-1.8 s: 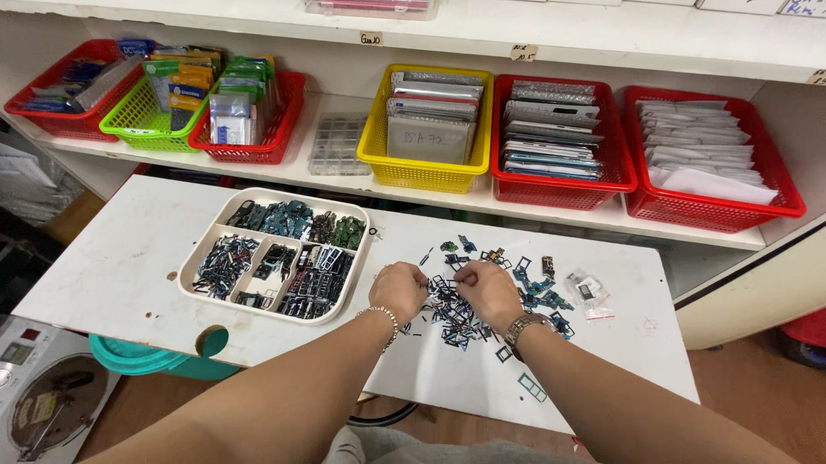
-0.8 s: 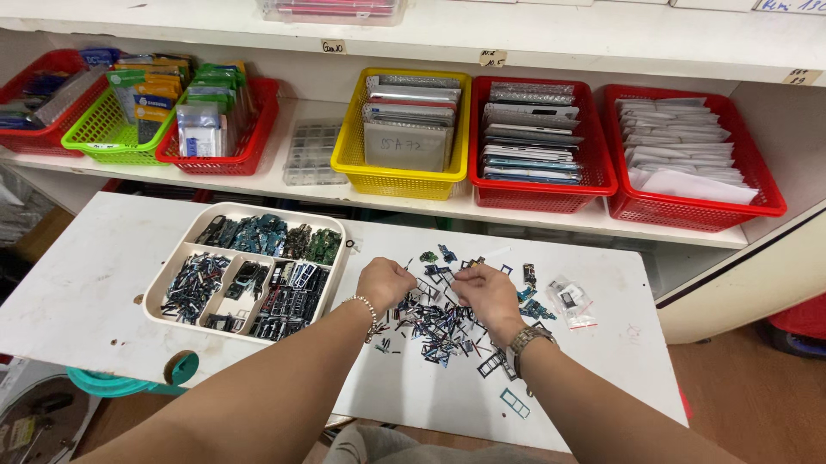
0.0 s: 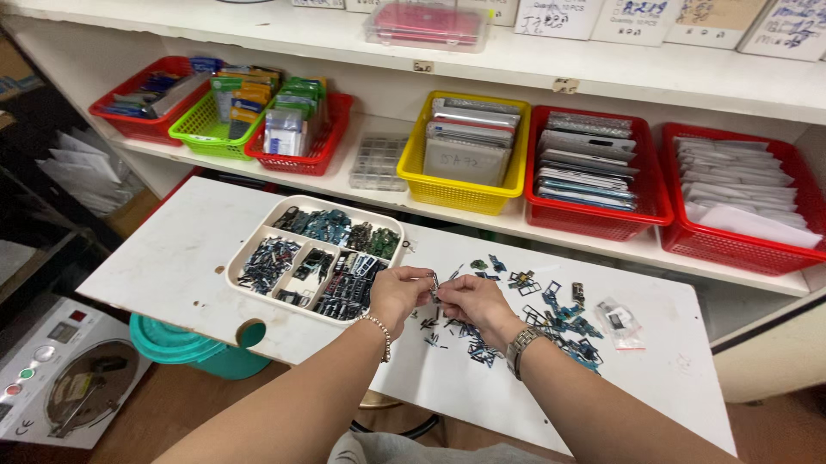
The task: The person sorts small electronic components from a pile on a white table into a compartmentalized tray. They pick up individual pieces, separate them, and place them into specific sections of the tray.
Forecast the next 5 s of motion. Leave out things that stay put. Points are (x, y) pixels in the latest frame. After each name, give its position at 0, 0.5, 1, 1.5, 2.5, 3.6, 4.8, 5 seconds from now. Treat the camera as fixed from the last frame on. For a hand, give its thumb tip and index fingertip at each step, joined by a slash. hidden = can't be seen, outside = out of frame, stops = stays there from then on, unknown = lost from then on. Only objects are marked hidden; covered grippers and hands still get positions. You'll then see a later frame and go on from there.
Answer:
dark SIM card tray: hidden hidden hidden hidden (474, 302) (466, 292) (335, 276) hidden
left hand: (430, 282)/(431, 278) (356, 289)/(348, 288) (367, 282)/(364, 280) (430, 280)/(427, 279) (447, 316)/(442, 302) (462, 296)/(461, 296) (296, 267)/(301, 262) (274, 277)/(289, 275)
right hand: (443, 294)/(445, 294) (393, 285)/(392, 290) (397, 287)/(398, 291) (443, 289)/(441, 293) (477, 317)/(481, 303) (475, 297)/(473, 289) (340, 270)/(344, 271) (312, 278)/(319, 276)

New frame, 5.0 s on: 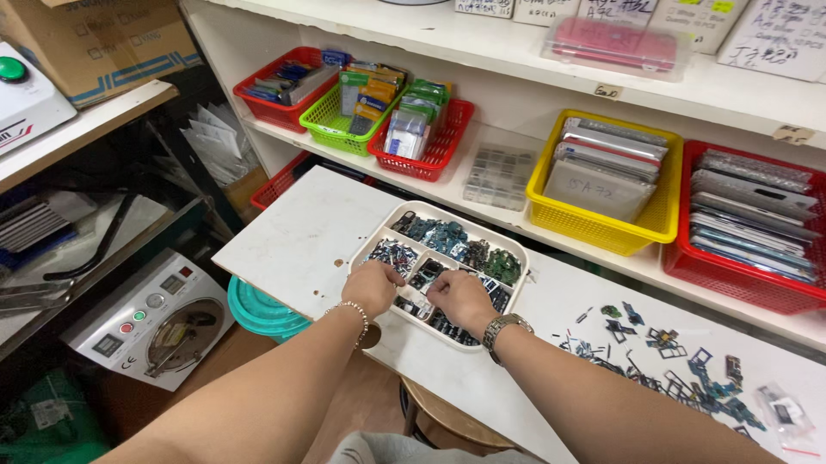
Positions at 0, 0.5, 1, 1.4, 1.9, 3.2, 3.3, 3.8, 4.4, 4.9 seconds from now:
bunch of small phone side buttons: hidden hidden hidden hidden (580, 364) (598, 359) (596, 358) (589, 351) (588, 352) (569, 345)
left hand: (386, 286)/(400, 285) (389, 294)/(402, 288) (463, 303)/(470, 298) (517, 342)/(517, 339) (570, 388)/(565, 365) (578, 371)/(574, 360) (574, 369)/(571, 359) (580, 352)/(579, 353) (579, 350)/(578, 349) (571, 350)/(565, 345)
right hand: (428, 296)/(434, 295) (413, 291)/(414, 290) (483, 298)/(486, 302) (543, 340)/(540, 337) (607, 388)/(600, 377) (648, 376)/(633, 363) (648, 376)/(633, 363) (600, 357)/(587, 349) (604, 352)/(590, 349) (580, 342)/(570, 343)

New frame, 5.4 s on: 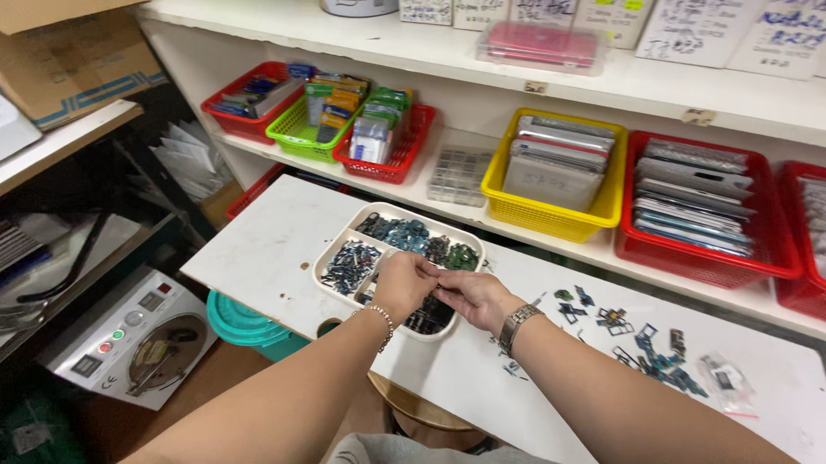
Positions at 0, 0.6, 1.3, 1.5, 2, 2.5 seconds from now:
bunch of small phone side buttons: (434, 281) (358, 261) (379, 256) hidden hidden hidden
left hand: (433, 283)/(434, 278) (356, 262)/(359, 265) (375, 258)/(376, 263) (421, 263)/(423, 269) (524, 304)/(526, 307) (558, 304)/(556, 307)
right hand: (444, 275)/(438, 274) (363, 257)/(361, 254) (387, 251)/(383, 248) (439, 258)/(431, 260) (565, 317)/(572, 316) (561, 321)/(565, 326)

